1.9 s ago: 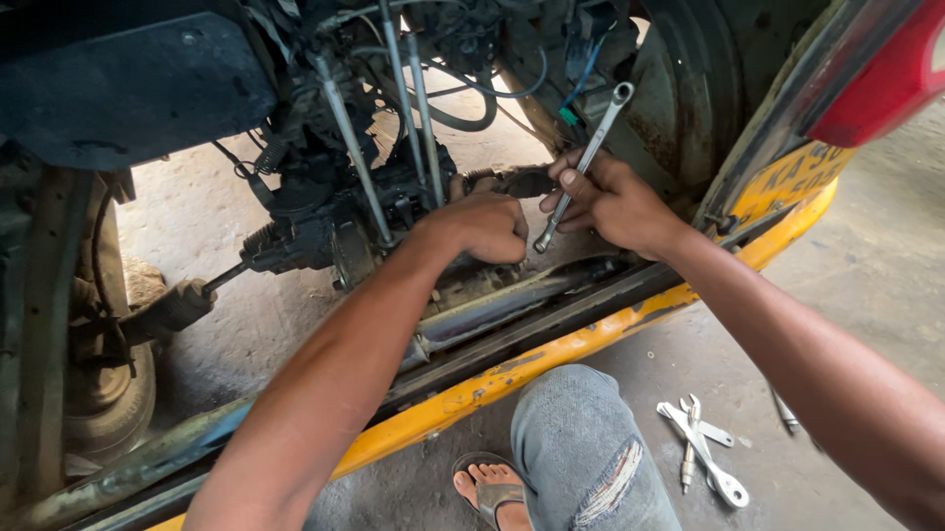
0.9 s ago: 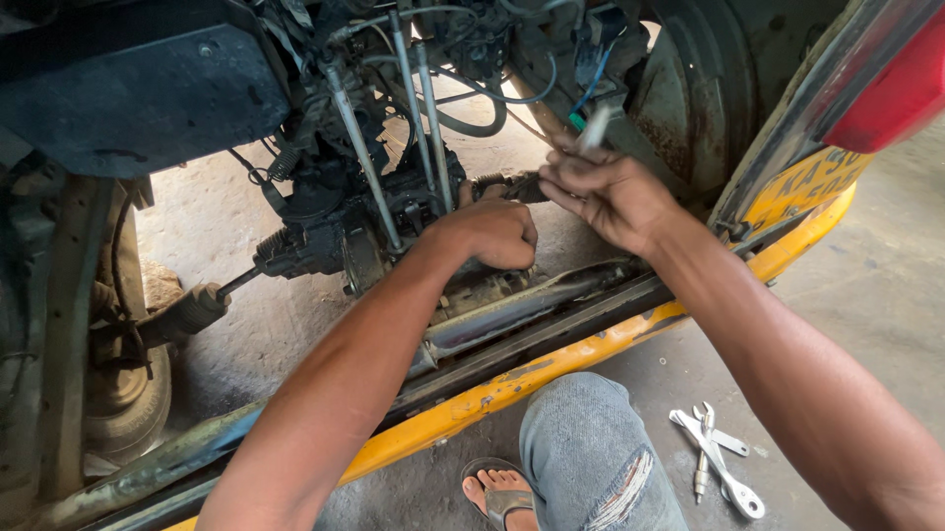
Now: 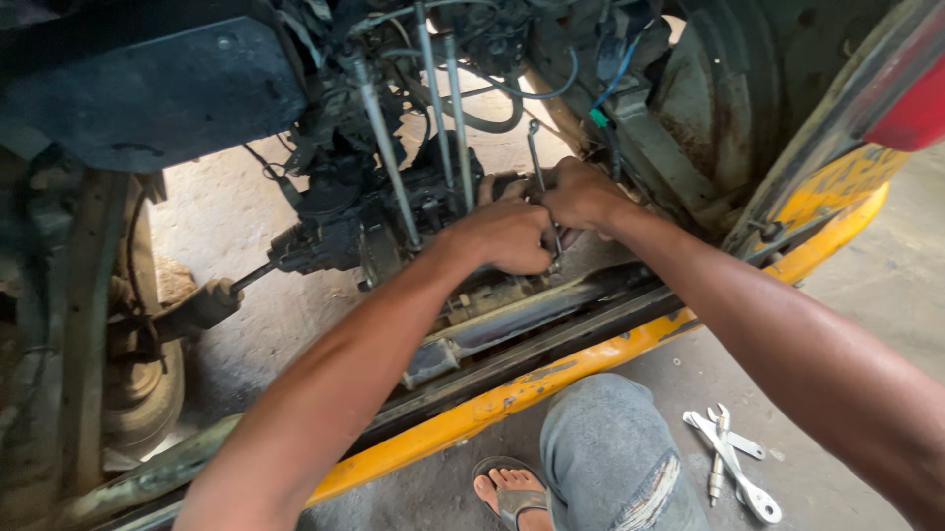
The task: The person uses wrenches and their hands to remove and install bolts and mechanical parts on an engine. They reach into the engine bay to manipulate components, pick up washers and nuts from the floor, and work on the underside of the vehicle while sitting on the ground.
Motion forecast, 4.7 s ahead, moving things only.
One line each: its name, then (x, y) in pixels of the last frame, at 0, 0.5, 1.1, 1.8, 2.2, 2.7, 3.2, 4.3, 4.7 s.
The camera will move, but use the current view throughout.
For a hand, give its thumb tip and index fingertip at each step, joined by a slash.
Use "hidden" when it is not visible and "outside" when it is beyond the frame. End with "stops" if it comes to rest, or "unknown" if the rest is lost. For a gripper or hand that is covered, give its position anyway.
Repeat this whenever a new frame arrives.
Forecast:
long silver double-ended ring wrench: (543, 195) (625, 202) (552, 191) (576, 184) (606, 181) (555, 189) (551, 197) (596, 192) (608, 172)
right hand: (542, 199)/(541, 203) (606, 226)/(602, 224) (546, 193)/(554, 184) (558, 205)/(565, 198) (586, 196)/(578, 185) (543, 182)/(550, 188) (542, 187)/(547, 206) (579, 217)/(579, 206) (600, 196)/(590, 188)

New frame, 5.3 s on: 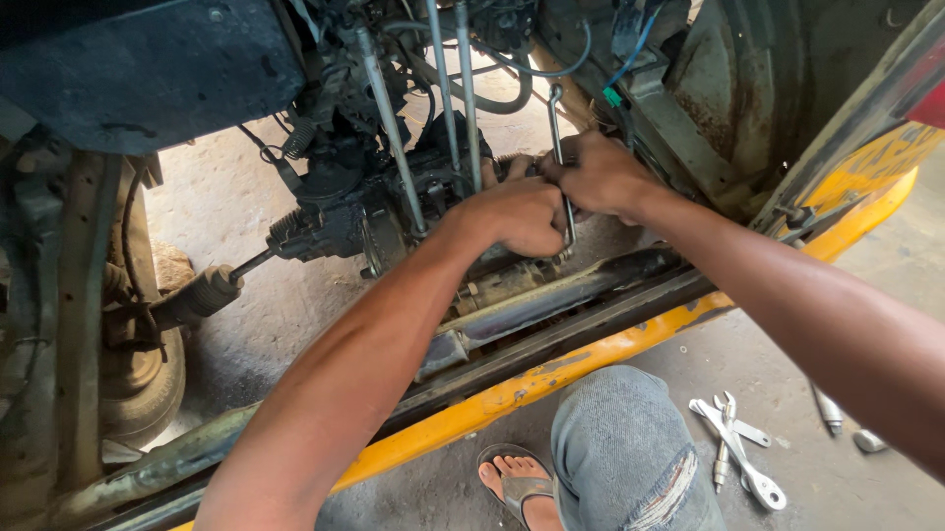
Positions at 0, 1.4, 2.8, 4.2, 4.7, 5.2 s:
long silver double-ended ring wrench: (561, 171) (589, 166) (555, 188) (597, 178) stops
left hand: (540, 247)/(549, 251) (539, 247)/(550, 249) (538, 248)/(555, 251) (557, 249)/(554, 227) (572, 247)/(564, 220) (572, 246)/(567, 219)
right hand: (543, 166)/(579, 161) (577, 185)/(579, 181) (543, 180)/(555, 187) (607, 191)/(592, 179) stops

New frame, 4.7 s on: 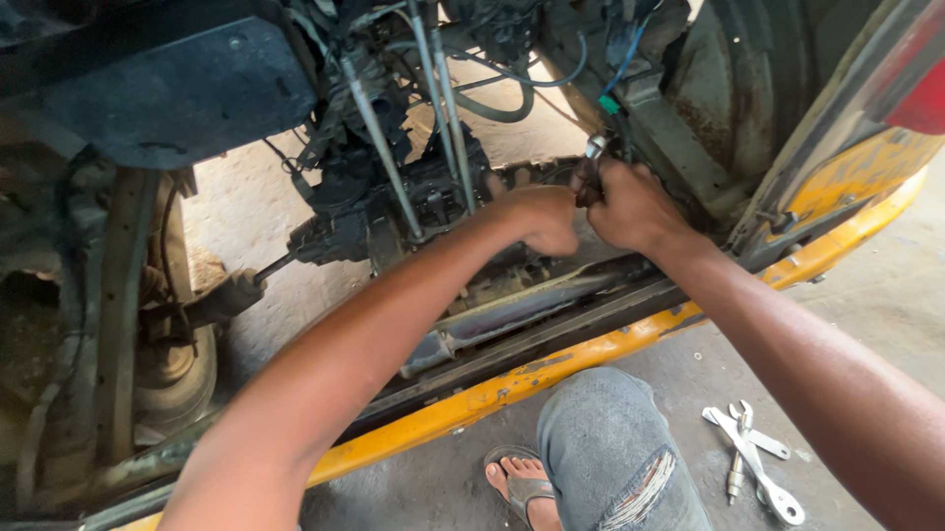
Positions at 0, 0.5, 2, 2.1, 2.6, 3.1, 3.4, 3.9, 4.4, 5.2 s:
long silver double-ended ring wrench: (585, 180) (585, 182) (587, 183) (588, 183) (589, 183) (589, 186) (586, 186) (582, 190) (579, 191) (577, 199)
left hand: (560, 248)/(556, 222) (561, 247)/(561, 221) (565, 251)/(569, 197) (566, 254)/(570, 197) (565, 250)/(568, 210) (558, 252)/(569, 207) (563, 250)/(561, 231) (561, 254)/(566, 206) (551, 252)/(561, 202) (542, 198)/(535, 179)
right hand: (595, 196)/(579, 186) (593, 199)/(577, 187) (593, 205)/(581, 186) (593, 205)/(580, 186) (587, 207)/(582, 182) (591, 206)/(585, 185) (589, 208)/(580, 190) (589, 209)/(582, 190) (588, 212)/(584, 198) (552, 221)/(552, 204)

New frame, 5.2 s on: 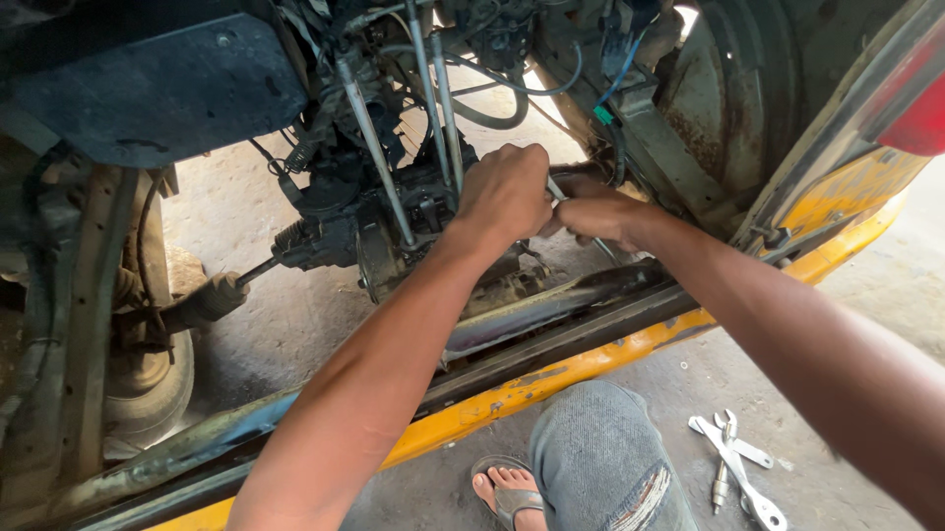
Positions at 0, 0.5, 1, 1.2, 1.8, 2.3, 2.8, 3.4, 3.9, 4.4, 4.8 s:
left hand: (536, 203)/(528, 184) (535, 205)/(523, 192) (550, 259)/(546, 251) (546, 257)/(546, 250) (549, 258)/(543, 254) (554, 261)/(549, 254) (551, 261)/(547, 258) (546, 258)/(542, 263) (550, 262)/(549, 255) (552, 263)/(547, 263) (555, 271)/(561, 263)
right hand: (545, 227)/(544, 209) (554, 251)/(564, 207) (561, 234)/(557, 217) (562, 240)/(557, 220) (565, 243)/(559, 224) (563, 244)/(554, 221) (562, 247)/(560, 223) (564, 253)/(562, 228) stops

